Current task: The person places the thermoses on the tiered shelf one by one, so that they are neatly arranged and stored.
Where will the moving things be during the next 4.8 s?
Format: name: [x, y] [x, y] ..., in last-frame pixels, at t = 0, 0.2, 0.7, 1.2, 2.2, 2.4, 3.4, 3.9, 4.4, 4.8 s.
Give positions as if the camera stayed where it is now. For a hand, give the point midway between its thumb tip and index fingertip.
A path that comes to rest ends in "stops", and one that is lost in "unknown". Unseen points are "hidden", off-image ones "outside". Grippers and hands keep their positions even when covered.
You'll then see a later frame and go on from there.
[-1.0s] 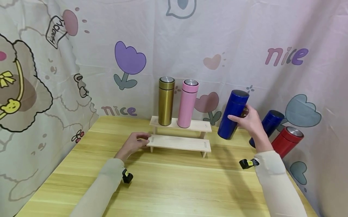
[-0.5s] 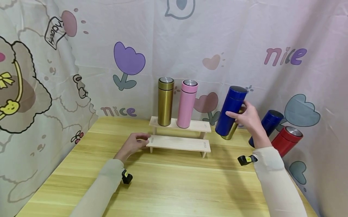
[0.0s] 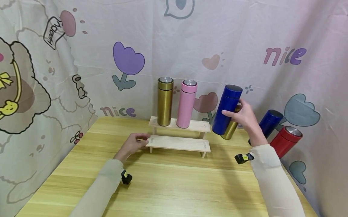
blue thermos: [227, 110] [225, 109] [222, 108] [219, 106] [212, 106] [211, 105] [207, 106] stops

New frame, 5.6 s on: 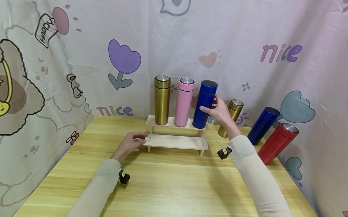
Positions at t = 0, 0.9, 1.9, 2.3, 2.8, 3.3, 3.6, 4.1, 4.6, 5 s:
right hand: [204, 100] [204, 100] [219, 101] [235, 101] [262, 104] [283, 110] [292, 113] [302, 121] [304, 127] [297, 132]

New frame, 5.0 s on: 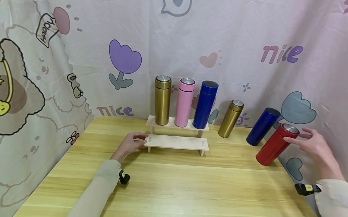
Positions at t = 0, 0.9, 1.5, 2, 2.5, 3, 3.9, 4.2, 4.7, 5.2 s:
red thermos: [277, 145] [277, 145] [276, 144] [276, 144] [268, 139] [257, 134] [242, 128] [237, 127] [227, 126] [217, 125]
right hand: [298, 133] [289, 138] [288, 137] [285, 136] [277, 130] [264, 125] [247, 115] [240, 113] [230, 113] [219, 113]

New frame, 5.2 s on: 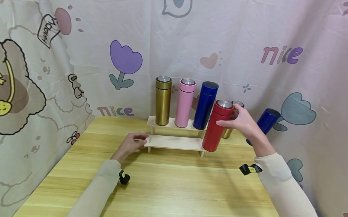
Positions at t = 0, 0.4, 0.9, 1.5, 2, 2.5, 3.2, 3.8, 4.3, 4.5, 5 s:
red thermos: [217, 125] [209, 125] [200, 125] [188, 125] [180, 125] [172, 124] [165, 123] [162, 123] stops
right hand: [220, 113] [209, 114] [199, 112] [186, 115] [177, 114] [170, 113] [162, 113] [159, 112] stops

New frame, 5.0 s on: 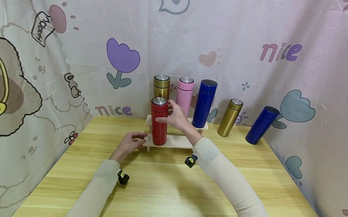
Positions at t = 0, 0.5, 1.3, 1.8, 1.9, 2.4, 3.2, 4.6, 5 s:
right hand: [156, 111] [156, 112] [175, 119] [197, 119] [201, 119] [219, 117] [233, 118] [231, 118] [230, 117]

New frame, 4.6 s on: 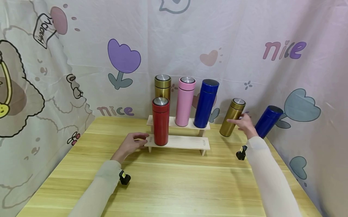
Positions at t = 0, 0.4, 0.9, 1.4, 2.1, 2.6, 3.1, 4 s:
gold thermos: [232, 118] [232, 117] [232, 117] [232, 117] [233, 115] [233, 117] [229, 116] [219, 119]
right hand: [233, 118] [232, 116] [232, 116] [231, 115] [232, 113] [233, 114] [228, 114] [219, 117]

